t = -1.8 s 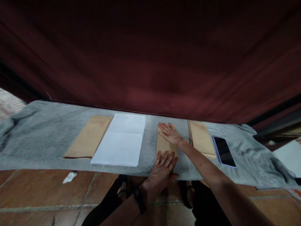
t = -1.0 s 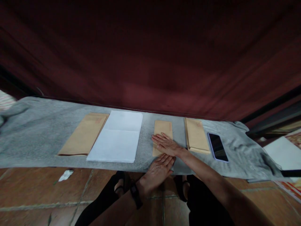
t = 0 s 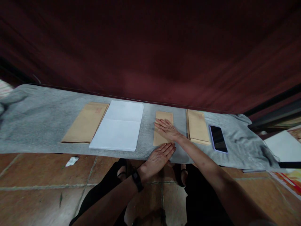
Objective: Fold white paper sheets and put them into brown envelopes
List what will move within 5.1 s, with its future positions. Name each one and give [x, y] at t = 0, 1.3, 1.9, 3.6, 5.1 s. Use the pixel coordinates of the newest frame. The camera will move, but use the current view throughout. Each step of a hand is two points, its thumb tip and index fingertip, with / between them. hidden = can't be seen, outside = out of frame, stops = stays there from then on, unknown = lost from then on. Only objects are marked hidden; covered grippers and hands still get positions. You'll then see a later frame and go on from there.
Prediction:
left hand: [168, 157]/[176, 150] [169, 165]/[170, 154] [160, 143]/[165, 143] [171, 138]/[174, 131] [172, 147]/[174, 136]
right hand: [158, 130]/[154, 124] [162, 149]/[155, 142] [169, 148]/[163, 144] unknown

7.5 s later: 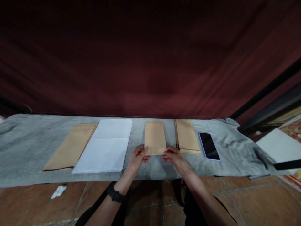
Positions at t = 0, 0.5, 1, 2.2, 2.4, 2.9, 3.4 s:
brown envelope: [155, 137] [157, 135] [184, 127] [163, 134] stops
brown envelope: [187, 136] [187, 136] [187, 136] [189, 133] [190, 134] [178, 131] [165, 133]
left hand: [149, 149]/[147, 147] [154, 154]/[153, 150] [179, 143]/[176, 139] [178, 146]/[179, 148] [187, 145]/[184, 145] [177, 141]/[174, 141] [168, 148]/[165, 145]
right hand: [164, 152]/[166, 152] [164, 149]/[164, 150] [193, 139]/[189, 140] [192, 145]/[190, 145] [186, 148]/[183, 149] [177, 148]/[173, 135] [175, 143]/[171, 139]

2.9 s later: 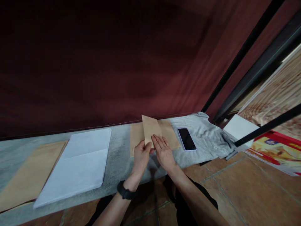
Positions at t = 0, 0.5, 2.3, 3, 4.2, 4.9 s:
brown envelope: [137, 137] [137, 137] [137, 137] [138, 139] [150, 134] [160, 138]
brown envelope: [152, 131] [139, 136] [160, 137] [156, 134] [156, 134] hidden
left hand: [154, 141]/[152, 142] [146, 150]/[145, 148] [159, 149]/[157, 143] [137, 151]/[131, 143] [149, 147]/[150, 144] unknown
right hand: [157, 147]/[151, 136] [152, 144]/[149, 141] [171, 146]/[170, 145] [154, 149]/[153, 139] [161, 141]/[160, 140] [170, 139]/[172, 137]

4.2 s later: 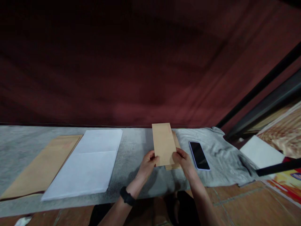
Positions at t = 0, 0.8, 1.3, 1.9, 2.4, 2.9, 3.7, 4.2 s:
brown envelope: [164, 144] [171, 149] stops
white paper sheet: [89, 158] [89, 158] [89, 158] [89, 158] [89, 158] [90, 165] [130, 159] [139, 153]
right hand: [173, 153]/[171, 152] [182, 152]/[183, 150] [179, 148]/[177, 150] [176, 146]/[177, 141] [132, 177]/[129, 167] [126, 164]/[124, 163] [145, 154]/[145, 155] [154, 153]/[154, 151]

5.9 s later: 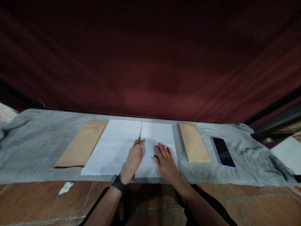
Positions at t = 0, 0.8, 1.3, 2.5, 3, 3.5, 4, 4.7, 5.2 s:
left hand: [138, 148]/[144, 142] [157, 161]/[151, 147] [151, 161]/[148, 149] [158, 164]/[158, 151] [162, 165]/[159, 152] [162, 165]/[159, 152] [163, 166]/[159, 153] stops
right hand: [155, 158]/[155, 147] [162, 157]/[165, 145] [167, 158]/[171, 146] [162, 157]/[161, 145] [151, 146]/[147, 140] [149, 132]/[147, 127] [144, 141]/[140, 136] [153, 150]/[148, 141] [160, 136]/[158, 129]

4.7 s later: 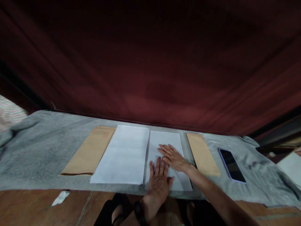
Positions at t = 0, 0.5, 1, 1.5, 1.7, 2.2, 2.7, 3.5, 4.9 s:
left hand: [172, 176]/[169, 163] [172, 177]/[171, 163] [172, 177]/[170, 163] [165, 172]/[162, 159] [165, 166]/[164, 154] [168, 165]/[161, 153] [161, 165]/[156, 153] [165, 176]/[166, 161] [152, 146]/[151, 141]
right hand: [163, 159]/[158, 150] [169, 144]/[166, 137] unknown

